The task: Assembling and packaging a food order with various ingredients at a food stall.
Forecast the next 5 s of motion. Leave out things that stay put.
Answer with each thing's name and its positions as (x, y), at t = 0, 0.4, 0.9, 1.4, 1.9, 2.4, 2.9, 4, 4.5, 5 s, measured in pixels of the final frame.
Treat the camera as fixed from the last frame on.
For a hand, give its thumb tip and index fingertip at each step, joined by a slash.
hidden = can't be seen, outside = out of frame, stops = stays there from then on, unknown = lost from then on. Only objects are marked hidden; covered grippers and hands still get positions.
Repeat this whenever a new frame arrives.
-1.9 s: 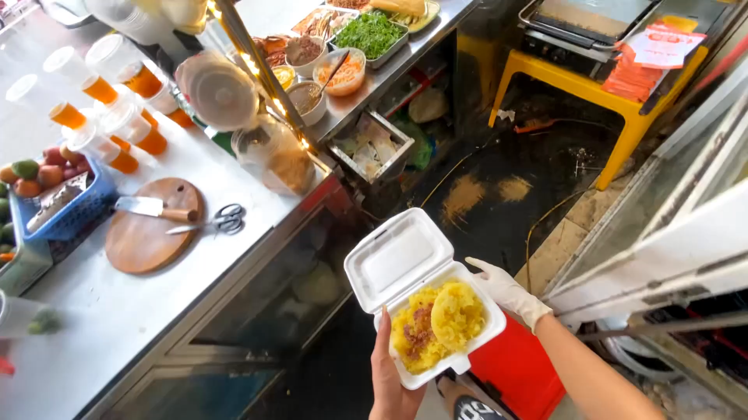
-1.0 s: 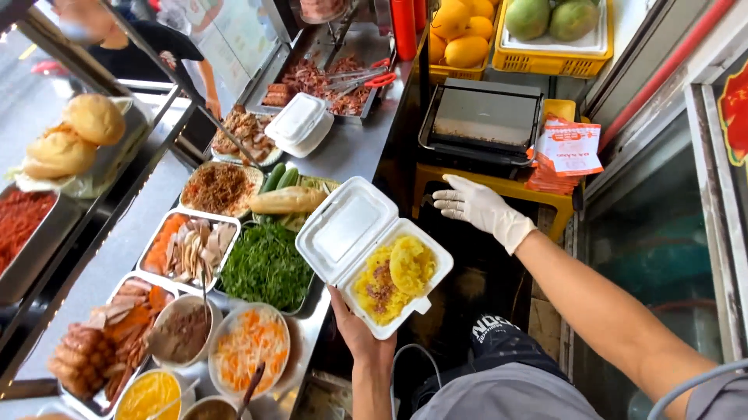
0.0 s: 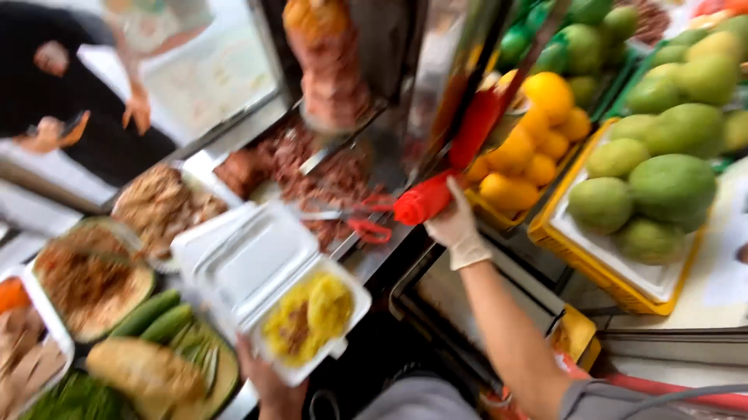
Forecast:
white foam box of yellow sticky rice: (280, 292) (268, 298) (281, 315) (277, 315) (290, 297) (279, 291) (264, 329) (279, 303) (267, 316) (267, 316)
red squeeze bottle: (427, 198) (281, 356) (316, 384) (338, 344) (410, 268) (466, 149) (431, 196) stops
red-handled scissors: (354, 218) (354, 218) (354, 218) (354, 218) (354, 218) (354, 218) (354, 218) (391, 225) (400, 238) (409, 252)
left hand: (239, 332)/(267, 298) (242, 333)/(277, 296) (249, 346)/(282, 308) (243, 348)/(286, 310) (251, 333)/(290, 296) (234, 338)/(266, 299) (236, 382)/(259, 337) (241, 345)/(263, 334) (250, 400)/(259, 393) (213, 375)/(148, 387)
right hand: (452, 182)/(434, 181) (334, 333)/(351, 264) (367, 359)/(367, 313) (396, 326)/(405, 277) (440, 252)/(449, 221) (463, 153)/(459, 151) (398, 204)/(391, 197) (406, 238)/(413, 212) unknown

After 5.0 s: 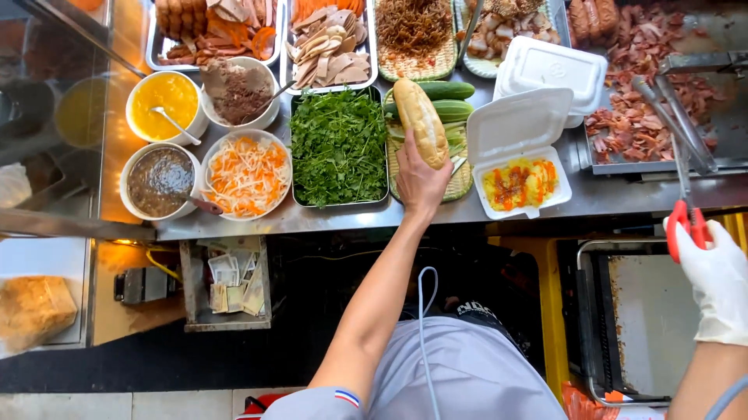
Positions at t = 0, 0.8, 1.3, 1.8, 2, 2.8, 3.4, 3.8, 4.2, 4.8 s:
white foam box of yellow sticky rice: (519, 154) (519, 154) (519, 154) (519, 154) (519, 154) (519, 154) (504, 142) (520, 155) (429, 193) (133, 298)
red-handled scissors: (685, 204) (703, 175) (581, 201) (535, 232) (551, 219) (593, 224) (652, 116) (648, 132) stops
metal tongs: (678, 123) (678, 123) (678, 123) (678, 123) (678, 123) (678, 123) (678, 123) (686, 116) (603, 134) (206, 208)
small baguette: (421, 123) (372, 88) stops
cucumber strip: hidden hidden (430, 154) (477, 174) (501, 173) (514, 170) hidden hidden hidden hidden
left hand: (450, 158)/(408, 127) (407, 171)/(403, 165) (418, 166)/(413, 160) (463, 181)/(461, 180) (487, 181)/(486, 181) (511, 184)/(500, 179) (468, 168)/(470, 182) (469, 176)/(477, 171) (375, 235)/(409, 215) (121, 363)/(153, 314)
right hand: (665, 227)/(682, 245) (678, 211)/(706, 196) (570, 242)/(561, 223) (547, 243)/(518, 241) (561, 234)/(532, 233) (595, 239)/(566, 231) (643, 142)/(661, 134) (677, 150)/(707, 142) (582, 176)/(589, 147) (260, 211)/(251, 192)

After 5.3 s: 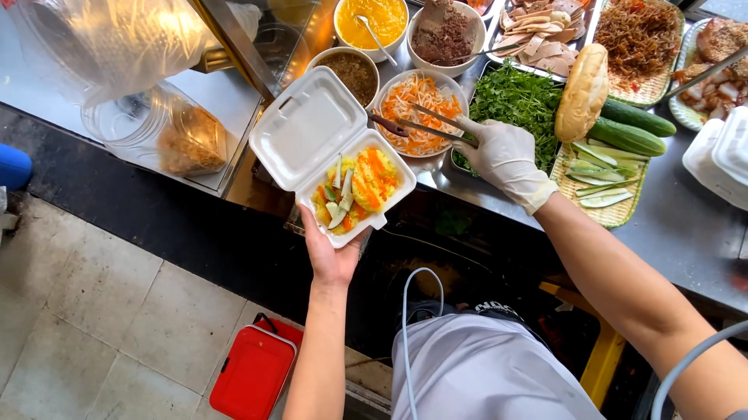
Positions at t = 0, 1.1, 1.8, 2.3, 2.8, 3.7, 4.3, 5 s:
white foam box of yellow sticky rice: (333, 157) (418, 110) (679, 132) outside outside outside outside outside
metal tongs: (438, 125) (567, 154) outside outside outside outside outside outside
portion of pickled carrot and radish: (407, 113) (447, 131) (662, 166) outside (740, 194) (742, 200) outside outside
left hand: (297, 206)/(326, 180) (373, 157)/(405, 133) (587, 147)/(625, 142) (730, 171)/(743, 162) outside/(744, 170) (747, 178)/(747, 169) outside outside
right hand: (455, 146)/(454, 121) (590, 193)/(600, 155) outside outside outside outside outside outside

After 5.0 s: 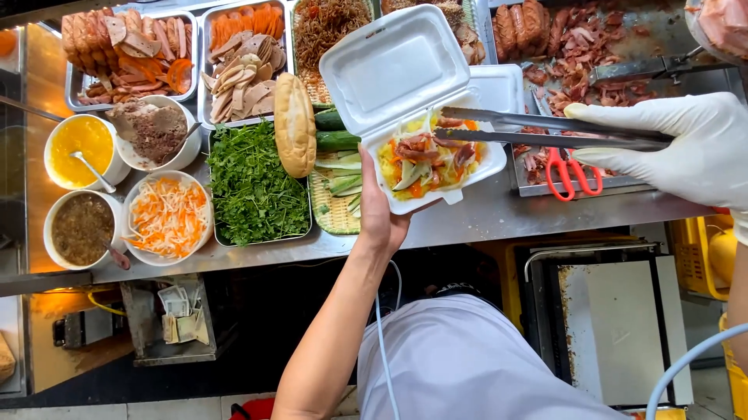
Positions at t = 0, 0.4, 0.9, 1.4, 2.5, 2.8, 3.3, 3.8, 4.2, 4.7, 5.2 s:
white foam box of yellow sticky rice: (414, 111) (413, 114) (416, 118) (425, 115) (392, 127) (273, 148) (233, 136) (283, 109) (288, 113) (286, 118) (296, 116)
metal tongs: (549, 129) (524, 140) (552, 89) (537, 95) (524, 140) (420, 124) (412, 54) (441, 53) (425, 126) (450, 113) (372, 153)
portion of sliced pink meat: (423, 148) (415, 154) (408, 157) (417, 153) (385, 168) (276, 184) (239, 169) (288, 144) (294, 148) (290, 151) hidden
portion of sliced pink meat: hidden hidden hidden (519, 75) (414, 146) (303, 166) (264, 155) (312, 127) (320, 129) (316, 136) (325, 133)
piece of roast pork: hidden hidden hidden hidden hidden hidden hidden (367, 75) (389, 118) (384, 104) (295, 162)
left hand: (360, 153)/(399, 134) (360, 153)/(402, 134) (364, 154)/(401, 133) (377, 155)/(410, 133) (337, 174)/(376, 151) (227, 189)/(271, 158) (186, 173)/(224, 146) (239, 150)/(275, 124) (248, 153)/(285, 128) (245, 157)/(281, 133) (251, 147)/(295, 125)
right hand: (577, 162)/(567, 120) (564, 171)/(559, 116) (564, 110)/(576, 86) (543, 120)/(555, 95) (564, 159)/(546, 120) (461, 158)/(449, 119) (428, 67)/(429, 43) (457, 74)/(461, 43) (445, 142)/(447, 118) (462, 137)/(472, 110) (399, 174)/(394, 132)

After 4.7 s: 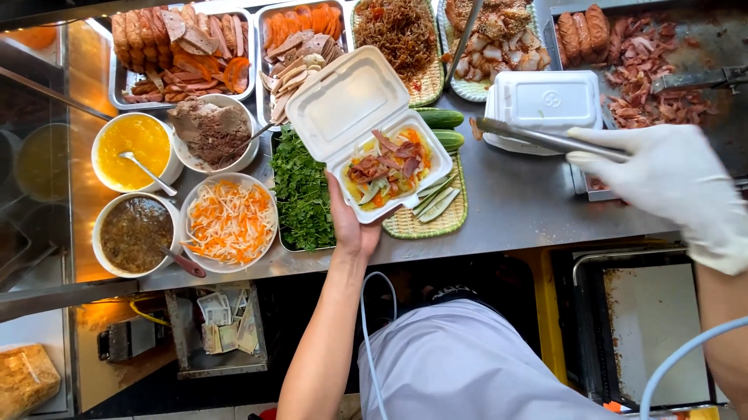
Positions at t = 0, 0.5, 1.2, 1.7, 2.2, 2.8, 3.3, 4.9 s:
white foam box of yellow sticky rice: (368, 135) (386, 135) (387, 135) (362, 147) (175, 179) (72, 176) (71, 163) (64, 147)
metal tongs: (552, 140) (488, 181) (553, 46) (498, 128) (196, 15) outside outside (159, 164)
portion of sliced pink meat: (397, 155) (415, 153) (416, 147) (399, 172) (211, 194) (110, 189) (106, 169) hidden
piece of roast pork: (477, 127) (394, 185) (388, 180) (380, 205) (232, 224) (153, 221) (147, 210) hidden
piece of roast pork: hidden hidden (491, 46) (390, 156) hidden hidden hidden hidden
clump of pale meat floss: hidden hidden hidden hidden hidden outside outside (34, 186)
left hand: (326, 174)/(358, 150) (339, 165)/(379, 143) (343, 174)/(374, 146) (316, 201)/(350, 164) (124, 233)/(176, 196) (16, 235)/(75, 190) (15, 221)/(69, 176) (76, 202)/(101, 163)
right hand: (568, 166)/(575, 138) (522, 205)/(514, 161) (580, 66)/(578, 40) (544, 134)/(524, 115) (287, 14)/outside outside outside (189, 188)/(173, 140)

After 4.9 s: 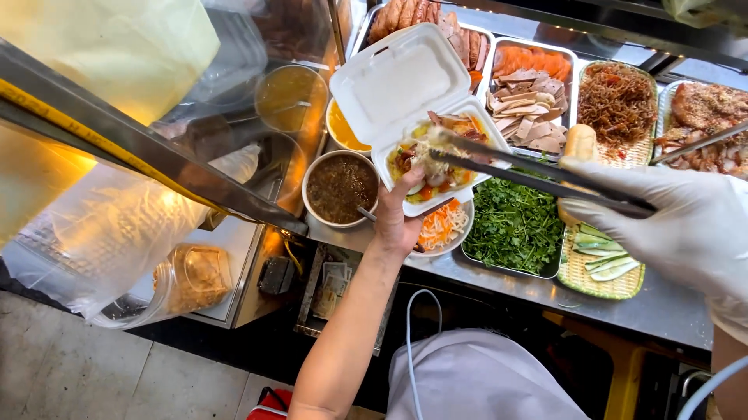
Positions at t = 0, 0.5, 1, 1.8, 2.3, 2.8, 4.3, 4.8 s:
white foam box of yellow sticky rice: (418, 120) (423, 123) (425, 123) (426, 137) (462, 148) (380, 222) (291, 290) (283, 285)
metal tongs: (540, 175) (590, 120) (671, 32) (560, 179) (594, 199) (530, 217) (512, 289) (512, 289)
metal ladle with brown handle: (365, 213) (365, 213) (365, 213) (365, 213) (365, 213) hidden (386, 182) (414, 284)
clump of pale meat floss: (432, 152) (439, 154) (445, 155) (435, 173) (469, 191) (391, 263) (330, 301) (333, 287)
left hand: (418, 171)/(417, 140) (417, 178)/(414, 148) (406, 172)/(421, 150) (417, 185)/(418, 156) (420, 183)/(452, 168) (348, 284)/(367, 242) (280, 358)/(292, 303) (282, 351)/(287, 292)

